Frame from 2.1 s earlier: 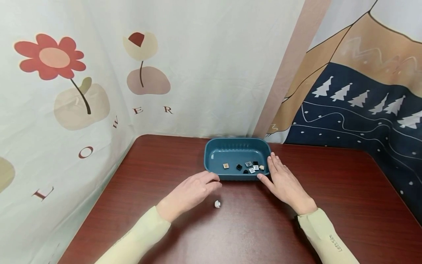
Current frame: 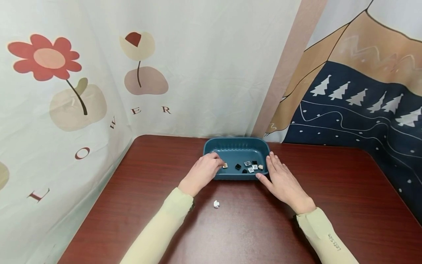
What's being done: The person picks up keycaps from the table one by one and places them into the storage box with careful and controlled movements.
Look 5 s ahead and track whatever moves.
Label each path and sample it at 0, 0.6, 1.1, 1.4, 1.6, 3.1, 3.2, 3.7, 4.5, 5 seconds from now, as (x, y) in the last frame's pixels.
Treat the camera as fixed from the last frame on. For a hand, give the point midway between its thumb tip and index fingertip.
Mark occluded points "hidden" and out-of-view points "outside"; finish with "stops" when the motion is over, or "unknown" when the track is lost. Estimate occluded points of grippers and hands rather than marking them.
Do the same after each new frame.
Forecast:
left hand: (218, 168) (218, 165) (217, 168) (223, 175) (228, 182) (216, 211) (214, 210) (208, 207) (211, 193) (217, 174)

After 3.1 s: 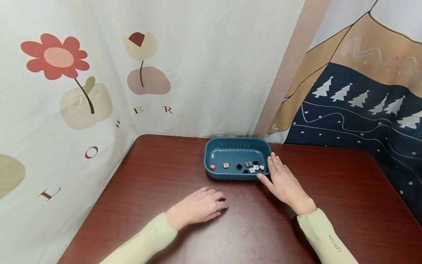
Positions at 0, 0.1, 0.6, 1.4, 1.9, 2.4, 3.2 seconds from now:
left hand: (217, 211) (215, 210) (209, 207) (213, 193) (219, 174) (220, 167) (221, 167)

